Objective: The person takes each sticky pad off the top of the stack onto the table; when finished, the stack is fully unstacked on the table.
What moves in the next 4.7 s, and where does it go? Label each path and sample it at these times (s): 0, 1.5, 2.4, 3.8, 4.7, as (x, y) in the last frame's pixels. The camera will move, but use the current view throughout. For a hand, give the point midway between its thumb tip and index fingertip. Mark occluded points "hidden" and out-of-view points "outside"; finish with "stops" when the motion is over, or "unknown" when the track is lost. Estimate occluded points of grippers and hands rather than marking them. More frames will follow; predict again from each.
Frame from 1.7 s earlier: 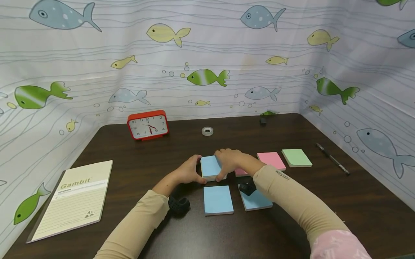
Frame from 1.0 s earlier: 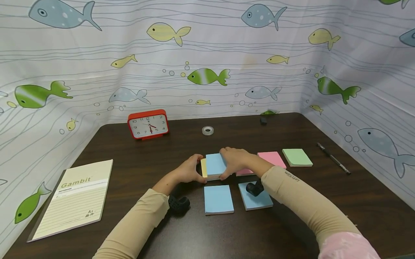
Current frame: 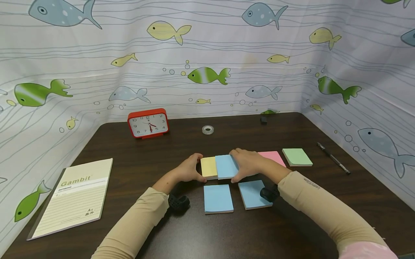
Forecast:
blue sticky note pad: (227, 166) (250, 173) (272, 178) (288, 180) (288, 180)
right hand: (227, 168) (249, 176) (269, 180) (278, 178) (250, 167)

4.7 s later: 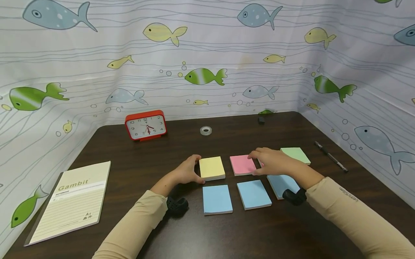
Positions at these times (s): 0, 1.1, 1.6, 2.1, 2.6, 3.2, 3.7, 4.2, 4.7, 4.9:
yellow sticky note pad: (211, 167) (211, 167) (209, 167) (211, 163) (217, 165) (223, 167) (232, 168) (241, 169) (260, 172) (269, 173)
right hand: (248, 167) (209, 171) (210, 171) (212, 166) (217, 169) (223, 170) (231, 172) (240, 172) (259, 175) (268, 176)

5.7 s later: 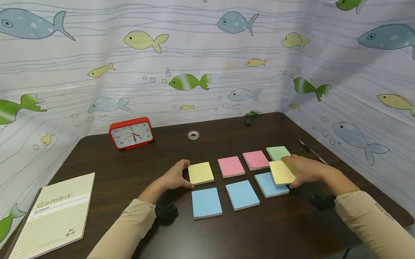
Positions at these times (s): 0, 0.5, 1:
yellow sticky note pad: (283, 172) (293, 174) (295, 178)
right hand: (283, 174) (295, 176) (297, 179)

